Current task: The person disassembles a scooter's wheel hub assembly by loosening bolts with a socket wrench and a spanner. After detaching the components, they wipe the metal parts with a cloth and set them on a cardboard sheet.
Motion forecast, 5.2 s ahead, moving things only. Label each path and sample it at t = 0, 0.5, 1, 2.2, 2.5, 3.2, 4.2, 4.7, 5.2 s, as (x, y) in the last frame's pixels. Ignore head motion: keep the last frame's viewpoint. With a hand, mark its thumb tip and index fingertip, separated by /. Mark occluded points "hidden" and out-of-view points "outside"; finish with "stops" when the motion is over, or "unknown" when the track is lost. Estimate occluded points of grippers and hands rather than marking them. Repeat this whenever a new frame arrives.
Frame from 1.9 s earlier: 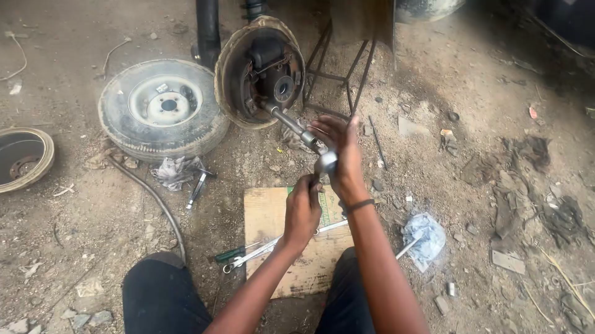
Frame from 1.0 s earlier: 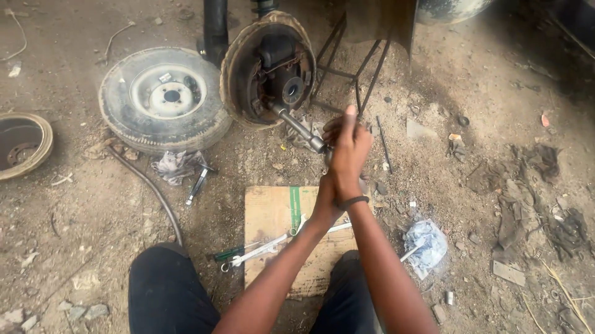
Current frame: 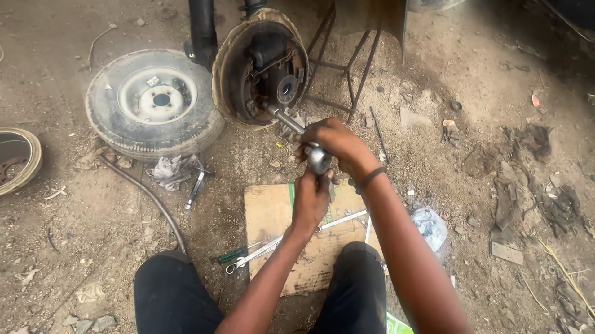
chrome ratchet socket wrench with extension: (318, 159) (328, 155) (325, 149) (329, 132) (311, 126) (305, 144) (297, 115) (341, 131) (309, 159)
left hand: (330, 171)/(331, 166) (334, 166)/(332, 158) (333, 163)/(330, 159) (295, 155)/(286, 147) (386, 35)/(388, 28) (288, 242)/(283, 242) (398, 36)/(388, 1) (358, 128)/(350, 123) (355, 133)/(343, 133)
right hand: (301, 135)/(297, 142) (301, 123)/(290, 132) (303, 121)/(293, 130) (323, 110)/(313, 107) (344, 128)/(315, 134) (296, 157)/(298, 134) (373, 93)/(410, 66) (357, 92)/(369, 104) (275, 184)/(276, 199)

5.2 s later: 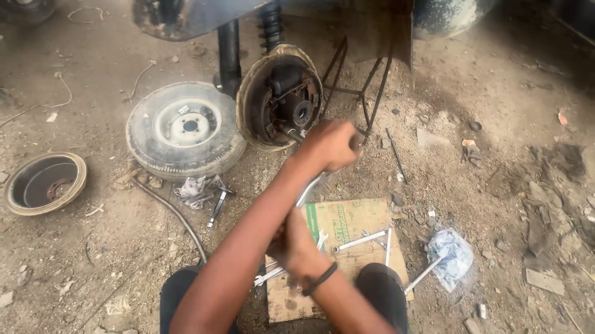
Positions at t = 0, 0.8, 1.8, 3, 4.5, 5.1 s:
chrome ratchet socket wrench with extension: (314, 178) (306, 114) (332, 160) (341, 158) (342, 153) (350, 149)
left hand: (355, 155)/(344, 155) (350, 148)/(344, 139) (363, 156)/(357, 154) (360, 137)/(357, 150) (368, 140)/(351, 147) (373, 138)/(364, 149)
right hand: (285, 201)/(285, 214) (320, 122)/(295, 131) (382, 149)/(376, 156) (362, 159)/(378, 157) (341, 183)/(344, 193) (343, 200)/(353, 199)

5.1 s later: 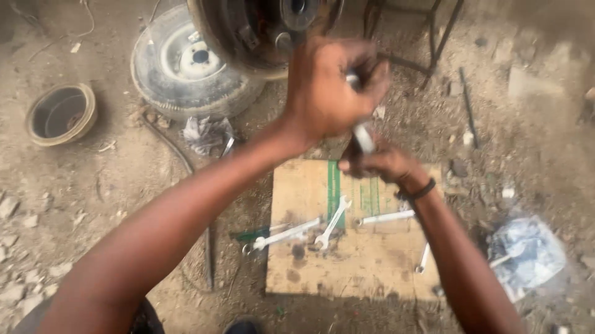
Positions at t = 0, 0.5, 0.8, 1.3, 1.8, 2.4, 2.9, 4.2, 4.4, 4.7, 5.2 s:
chrome ratchet socket wrench with extension: (354, 93) (351, 120) (350, 114) (344, 124) (314, 94) (323, 109) (306, 105) (350, 41) (349, 47) (342, 27) (332, 28)
left hand: (384, 70)/(369, 89) (375, 94)/(362, 104) (370, 95)/(361, 108) (353, 78)/(345, 73) (246, 87)/(250, 89) (338, 71)/(290, 21) (277, 70)/(275, 75) (311, 10)/(311, 15) (309, 12)/(311, 17) (305, 5)/(308, 12) (312, 43)/(330, 51)
right hand: (345, 168)/(361, 168) (345, 174)/(358, 179) (336, 166)/(348, 174) (352, 154)/(352, 145) (435, 204)/(442, 207) (320, 153)/(345, 111) (284, 119)/(296, 103) (358, 35)/(337, 25) (357, 33)/(334, 28) (346, 33)/(339, 31) (324, 44)/(326, 34)

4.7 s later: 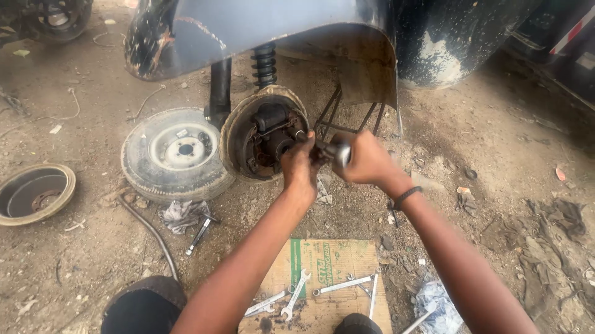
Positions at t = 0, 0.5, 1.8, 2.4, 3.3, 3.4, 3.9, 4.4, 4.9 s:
chrome ratchet socket wrench with extension: (341, 155) (335, 157) (340, 170) (337, 172) (324, 189) (327, 188) (325, 196) (328, 188) (355, 166)
left hand: (314, 136)/(316, 142) (316, 160)/(330, 167) (334, 201)/(353, 206) (332, 207)/(324, 228) (313, 225)/(315, 216) (302, 230)/(307, 230) (245, 229)/(263, 251) (244, 211)/(260, 237) (279, 199)/(285, 205)
right hand: (344, 160)/(338, 157) (330, 167)/(329, 159) (332, 150)/(333, 137) (327, 153)/(331, 154) (329, 176)/(334, 177) (325, 178)/(332, 179) (320, 179)/(327, 179) (322, 175)/(327, 174) (359, 177)/(371, 133)

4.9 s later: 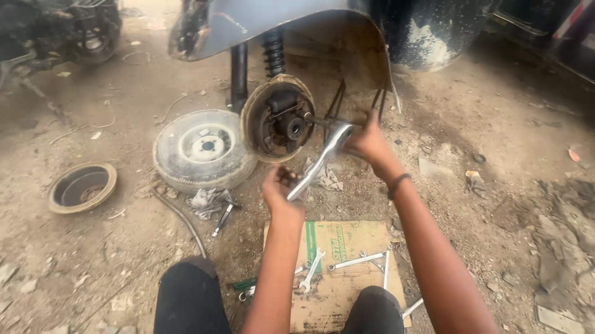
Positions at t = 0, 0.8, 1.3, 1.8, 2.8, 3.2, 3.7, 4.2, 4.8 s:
chrome ratchet socket wrench with extension: (337, 137) (354, 146) (312, 167) (308, 165) (311, 139) (312, 157) (311, 150) (310, 149) (319, 159)
left hand: (275, 165)/(280, 170) (273, 202)/(282, 210) (295, 149)/(305, 158) (291, 148)/(300, 152) (294, 139)/(297, 139) (292, 137)/(298, 140) (297, 151)/(308, 150) (351, 188)/(351, 180) (335, 187)/(337, 200)
right hand: (341, 147)/(350, 111) (340, 152)/(335, 139) (313, 168)/(303, 150) (312, 168)/(303, 149) (307, 147)/(303, 133) (309, 155)/(303, 142) (308, 153)/(301, 137) (301, 149)/(298, 140) (305, 133)/(310, 125)

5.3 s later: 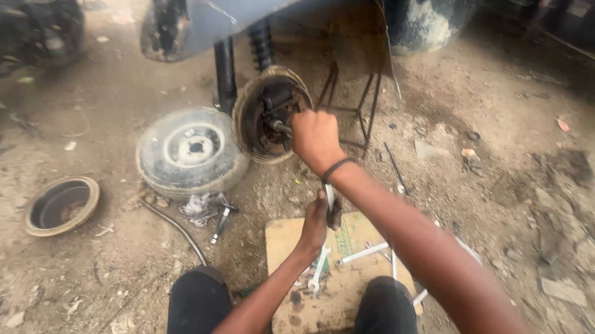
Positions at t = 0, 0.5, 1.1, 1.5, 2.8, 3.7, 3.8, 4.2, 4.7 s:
chrome ratchet socket wrench with extension: (323, 167) (313, 152) (317, 144) (330, 150) (335, 160) (314, 187) (312, 182) (306, 184) (307, 179)
left hand: (324, 191)/(340, 210) (320, 194)/(318, 203) (317, 181)/(317, 187) (330, 150)/(322, 132) (366, 135)/(368, 142) (301, 207)/(312, 230) (303, 205)/(314, 226) (296, 194)/(299, 224) (298, 184)/(297, 219)
right hand: (303, 131)/(302, 131) (301, 133)/(312, 126) (303, 126)/(312, 124) (325, 157)/(305, 157) (329, 194)/(329, 202) (301, 185)/(303, 165) (316, 205)/(307, 176) (316, 172)/(325, 167) (307, 163)/(312, 160)

